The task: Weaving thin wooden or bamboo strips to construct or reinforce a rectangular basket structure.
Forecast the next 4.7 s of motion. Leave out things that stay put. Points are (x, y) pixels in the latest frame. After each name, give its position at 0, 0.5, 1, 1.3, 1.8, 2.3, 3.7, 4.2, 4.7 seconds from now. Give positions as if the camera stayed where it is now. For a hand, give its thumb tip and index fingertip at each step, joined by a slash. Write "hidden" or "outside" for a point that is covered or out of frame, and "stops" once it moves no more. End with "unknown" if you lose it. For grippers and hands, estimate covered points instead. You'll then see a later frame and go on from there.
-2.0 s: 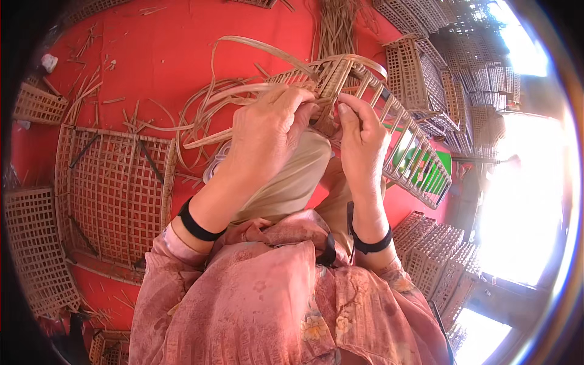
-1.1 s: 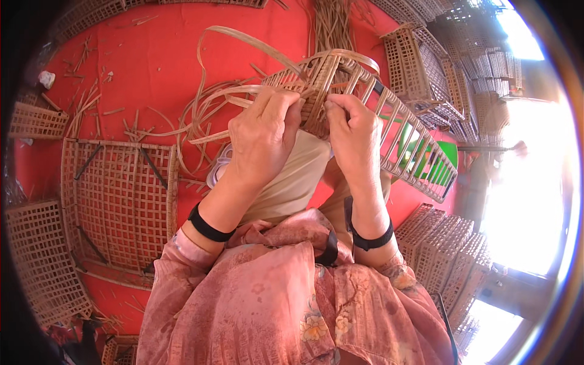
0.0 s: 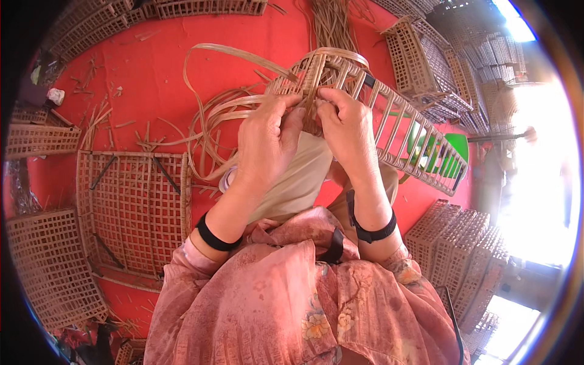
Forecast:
rectangular woven basket frame: (376, 117) (382, 120) (383, 123) (391, 129) (398, 133) (393, 131) (402, 137) stops
long thin tan weaving strips: (199, 96) (209, 90) (228, 49) (278, 35) (254, 57) (247, 55) (280, 88) (305, 92) (340, 107)
left hand: (298, 112)/(297, 97) (280, 101)/(281, 96) (302, 88)/(299, 73) (300, 70)/(295, 56) (324, 101)/(319, 94) (327, 102)/(323, 97) (391, 131)/(383, 126) (394, 131)/(395, 124) (406, 138)/(404, 129)
right hand: (322, 101)/(321, 92) (324, 99)/(318, 95) (318, 100)/(314, 95) (331, 104)/(330, 106) (354, 110)/(347, 106) (341, 108)/(340, 115) (408, 140)/(398, 140) (400, 143)/(395, 145) (409, 145)/(423, 140)

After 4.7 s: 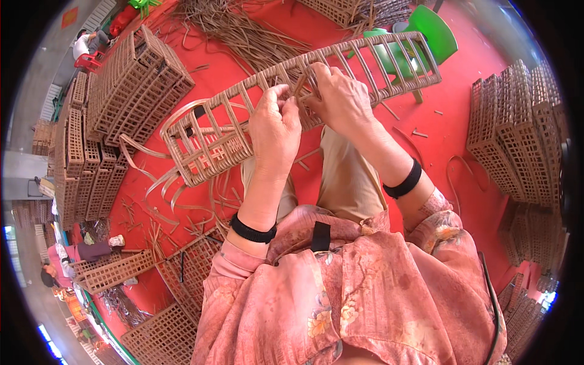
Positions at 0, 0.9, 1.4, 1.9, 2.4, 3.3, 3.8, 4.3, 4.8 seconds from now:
rectangular woven basket frame: (297, 99) (299, 98) (301, 96) (305, 91) (316, 91) (324, 91) (312, 88) stops
long thin tan weaving strips: (205, 151) (217, 145) (220, 142) (222, 138) (233, 130) (327, 90) (306, 89) stops
left hand: (292, 98)/(286, 91) (293, 96)/(290, 90) (302, 95)/(297, 87) (303, 90)/(309, 88) (312, 89)/(310, 91) (328, 73)/(326, 63) (326, 77)/(322, 79) (344, 78)/(337, 73) (354, 59)/(342, 53)
right hand: (315, 94)/(322, 73) (323, 91)/(324, 66) (321, 96)/(322, 76) (335, 89)/(332, 77) (334, 102)/(329, 88) (379, 62)/(377, 66) (342, 69)/(342, 65) (352, 63)/(355, 54) (378, 56)/(377, 56)

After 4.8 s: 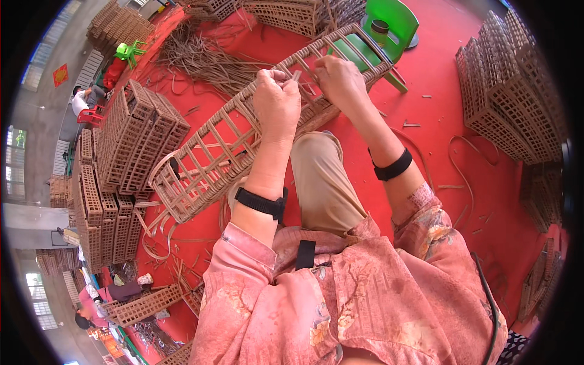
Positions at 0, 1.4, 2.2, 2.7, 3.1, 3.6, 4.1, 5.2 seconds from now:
rectangular woven basket frame: (266, 117) (257, 171) (259, 170) (261, 167) (264, 165) (267, 166) (269, 166) (250, 174)
long thin tan weaving strips: (260, 123) (234, 185) (248, 183) (255, 180) (266, 178) (269, 176) (270, 176) (249, 184)
left hand: (293, 78)/(282, 76) (279, 172)/(279, 164) (292, 175)/(287, 180) (308, 167)/(305, 165) (349, 157)/(346, 160) (340, 159)/(341, 154) (346, 162)/(349, 156) (362, 154)/(361, 150)
right hand: (318, 65)/(321, 65) (292, 172)/(297, 176) (343, 157)/(343, 148) (343, 161)/(348, 163) (387, 157)/(391, 144) (367, 158)/(372, 130) (368, 158)/(370, 124) (386, 144)/(381, 135)

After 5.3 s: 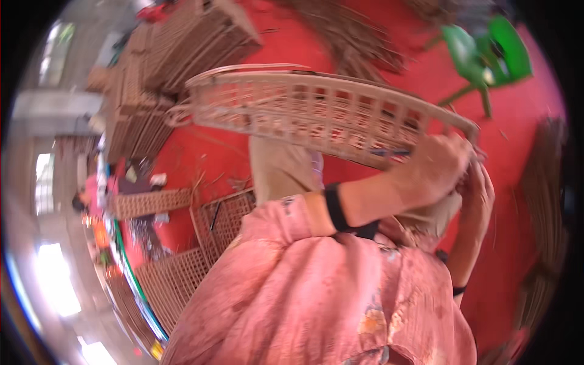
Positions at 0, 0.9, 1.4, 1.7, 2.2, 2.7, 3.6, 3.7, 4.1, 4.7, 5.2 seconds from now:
rectangular woven basket frame: (330, 117) (334, 108) (310, 98) (360, 78) (413, 114) (325, 131) (295, 134) (293, 134) (290, 135) (289, 136) (287, 143)
long thin tan weaving strips: (324, 128) (348, 113) (306, 106) (355, 86) (336, 142) (321, 148) (283, 155) (282, 156) (279, 152) (275, 150) (275, 154)
left hand: (453, 162)/(455, 156) (329, 111)/(319, 98) (206, 100)/(210, 98) (243, 102)/(243, 102) (262, 176)/(257, 163) (249, 156)/(249, 146) (263, 148)/(259, 140) (261, 148)/(255, 139) (259, 147)/(253, 138) (262, 147)/(254, 140) (260, 152)/(255, 153)
right hand: (475, 165)/(469, 153) (548, 195)/(551, 189) (480, 133)/(471, 133) (521, 89)/(516, 92) (536, 107)/(534, 111) (281, 156)/(278, 150) (280, 152)/(277, 146) (281, 149)/(280, 143) (278, 140)/(288, 135) (279, 148)/(274, 141) (279, 149)/(284, 146)

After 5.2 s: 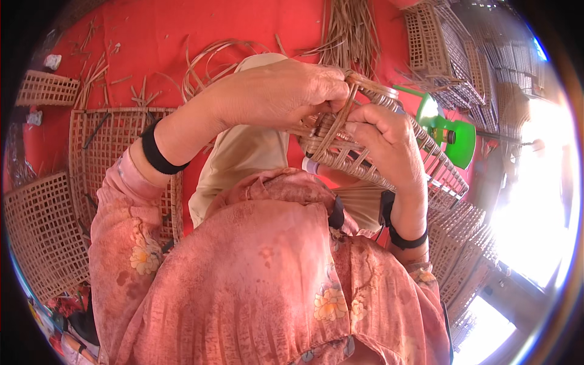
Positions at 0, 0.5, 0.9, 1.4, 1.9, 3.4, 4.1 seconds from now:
rectangular woven basket frame: (385, 137) (380, 130) (379, 133) (374, 125) (374, 129) (408, 152) (407, 151)
long thin tan weaving strips: (347, 128) (346, 123) (347, 121) (356, 118) (358, 116) (400, 153) (398, 152)
left hand: (324, 109)/(324, 107) (328, 116)/(339, 108) (323, 110)/(343, 106) (306, 106)/(317, 95) (306, 73)/(312, 64) (371, 142)/(380, 134) (382, 133)/(386, 132)
right hand: (353, 125)/(353, 123) (348, 123)/(350, 121) (347, 123)/(348, 122) (369, 120)/(367, 124) (361, 125)/(364, 119) (408, 161)/(416, 155) (399, 161)/(407, 151)

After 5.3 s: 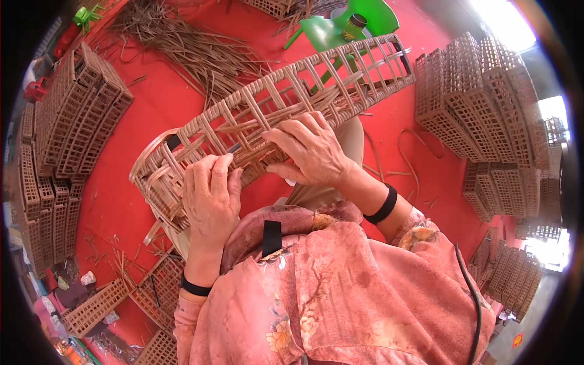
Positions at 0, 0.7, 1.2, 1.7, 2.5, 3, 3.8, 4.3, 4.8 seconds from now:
rectangular woven basket frame: (269, 123) (278, 118) (281, 117) (284, 113) (290, 111) (294, 108) (270, 124) (280, 113) (272, 113)
long thin tan weaving strips: (269, 135) (285, 126) (289, 125) (291, 124) (297, 120) (300, 115) (286, 135) (271, 136) (277, 125)
left hand: (236, 171)/(228, 155) (236, 172)/(228, 159) (233, 172)/(226, 158) (232, 172)/(225, 159) (231, 173)/(225, 160) (230, 173)/(225, 161) (241, 171)/(234, 158) (153, 219)/(137, 217) (194, 224)/(164, 213)
right hand: (271, 166)/(267, 132) (301, 136)/(307, 104) (338, 107)/(349, 86) (365, 88)/(376, 72) (375, 86)/(385, 73) (401, 75)/(407, 65) (422, 38)/(418, 38) (423, 41)/(419, 44) (425, 59)/(422, 70)

